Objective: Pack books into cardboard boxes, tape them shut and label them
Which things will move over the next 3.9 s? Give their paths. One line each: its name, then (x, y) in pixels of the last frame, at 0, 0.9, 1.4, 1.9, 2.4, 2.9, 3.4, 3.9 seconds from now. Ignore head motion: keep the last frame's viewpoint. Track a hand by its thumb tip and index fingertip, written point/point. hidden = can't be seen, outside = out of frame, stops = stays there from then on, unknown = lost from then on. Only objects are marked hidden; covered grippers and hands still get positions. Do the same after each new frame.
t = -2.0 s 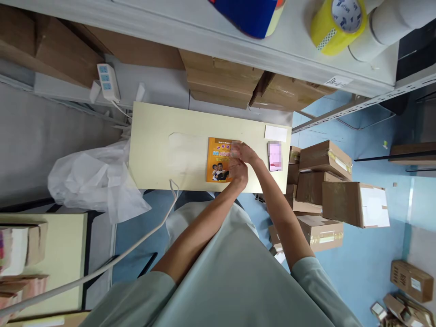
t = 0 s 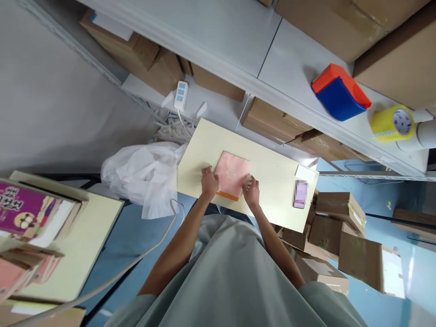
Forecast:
orange and pink book in clear plastic sleeve: (232, 175) (212, 150) stops
brown cardboard box with white labels: (41, 316) (41, 316) (41, 316) (41, 316) (41, 316) outside outside hidden
left hand: (215, 175)/(211, 167) (196, 150)/(198, 149) (200, 181)/(203, 174) (184, 213)/(187, 206) (91, 272)/(90, 260) outside outside unknown
right hand: (244, 183)/(250, 175) (223, 162)/(223, 153) (228, 189)/(226, 190) (220, 208)/(220, 208) (174, 261)/(178, 258) outside/(100, 319) outside outside

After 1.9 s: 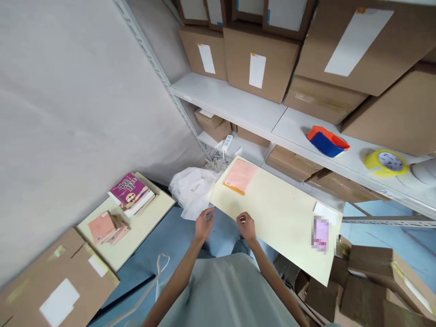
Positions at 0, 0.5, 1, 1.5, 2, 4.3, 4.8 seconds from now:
brown cardboard box with white labels: (54, 286) (54, 286) (45, 319) outside outside (289, 199) (297, 198)
left hand: (212, 214)/(215, 210) (149, 238)/(151, 230) (107, 301)/(90, 291) (68, 320)/(73, 296) outside unknown
right hand: (239, 217)/(239, 219) (196, 249)/(199, 250) (132, 279)/(140, 276) (114, 288)/(124, 286) (98, 277)/(118, 268) (339, 222)/(325, 215) (346, 228)/(336, 214)

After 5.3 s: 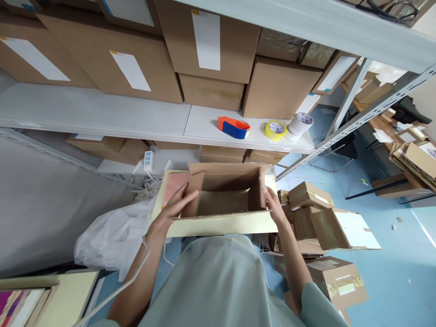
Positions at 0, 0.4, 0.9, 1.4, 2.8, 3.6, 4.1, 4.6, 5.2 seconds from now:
orange and blue tape dispenser: (234, 128) (234, 128) (234, 128) (234, 128) (234, 128) (234, 128) (234, 128) (232, 126) (218, 146)
left hand: (196, 188)/(199, 183) (198, 188)/(198, 180) (196, 200)/(196, 193) (202, 186)/(197, 166) (194, 189)/(195, 180) (198, 181)/(197, 174) (197, 179)/(201, 172) (195, 146)/(200, 141) (169, 155)/(168, 143)

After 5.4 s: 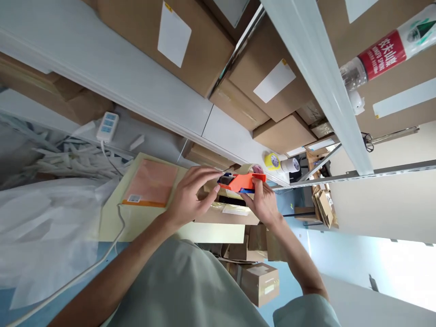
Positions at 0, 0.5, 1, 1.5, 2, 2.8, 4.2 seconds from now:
orange and blue tape dispenser: (242, 183) (241, 198) (230, 205) (224, 221) (261, 212) (243, 196) (255, 205)
left hand: (218, 185)/(225, 176) (217, 202)/(218, 193) (204, 213)/(206, 201) (199, 215)/(199, 215) (178, 197)/(177, 199) (195, 195)/(194, 197) (208, 202)/(208, 190)
right hand: (239, 191)/(247, 180) (236, 206)/(243, 195) (228, 214)/(234, 201) (219, 232)/(230, 211) (252, 211)/(268, 215) (234, 193)/(256, 194) (248, 202)/(261, 209)

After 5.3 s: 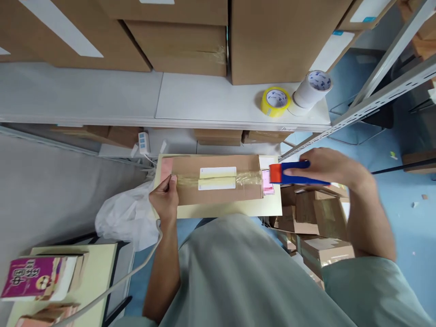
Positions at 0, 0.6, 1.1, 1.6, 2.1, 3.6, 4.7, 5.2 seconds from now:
brown cardboard box with white labels: (217, 179) (217, 179) (218, 179) (216, 181) (216, 181) (212, 185) (217, 193) (210, 184)
orange and blue tape dispenser: (294, 174) (286, 175) (274, 178) (277, 162) (228, 95) (230, 104) stops
left hand: (173, 177)/(173, 174) (174, 177)/(173, 175) (174, 177)/(176, 175) (175, 164)/(173, 157) (196, 115)/(189, 98) (166, 181)/(175, 180) (186, 186)/(190, 182) (168, 189)/(171, 176)
right hand: (280, 170)/(303, 177) (280, 174)/(294, 174) (269, 178)/(280, 177) (275, 165)/(286, 165) (232, 103)/(237, 92) (255, 185)/(257, 181) unknown

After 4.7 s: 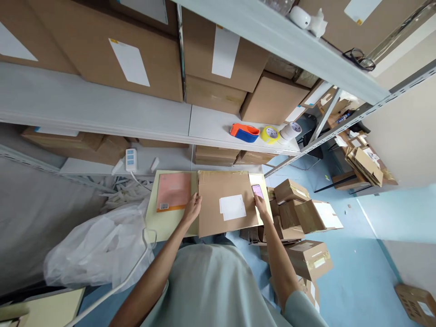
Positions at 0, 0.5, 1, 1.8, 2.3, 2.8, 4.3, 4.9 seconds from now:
orange and pink book in clear plastic sleeve: (174, 192) (174, 192) (174, 192) (174, 192) (174, 192) (172, 186) (175, 144) (245, 174)
brown cardboard box with white labels: (228, 202) (230, 190) (232, 184) (230, 188) (230, 190) (229, 192) (232, 189) (233, 189)
left hand: (200, 196)/(200, 194) (196, 194)/(194, 185) (191, 193)/(196, 191) (201, 199)/(187, 187) unknown

